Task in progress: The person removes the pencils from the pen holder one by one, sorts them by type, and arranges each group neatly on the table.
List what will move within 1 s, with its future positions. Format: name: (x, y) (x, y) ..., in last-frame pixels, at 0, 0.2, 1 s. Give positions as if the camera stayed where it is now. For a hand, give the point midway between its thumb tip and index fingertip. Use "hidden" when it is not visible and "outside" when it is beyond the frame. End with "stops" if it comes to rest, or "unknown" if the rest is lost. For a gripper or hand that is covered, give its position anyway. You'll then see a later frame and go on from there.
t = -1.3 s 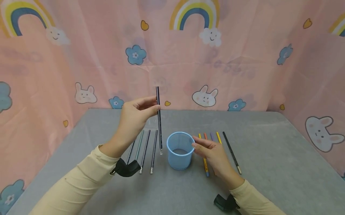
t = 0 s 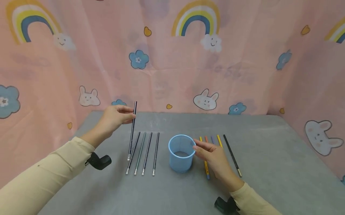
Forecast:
dark blue striped pencil with eraser: (132, 131) (130, 138) (125, 148)
left hand: (142, 113) (138, 120) (136, 132)

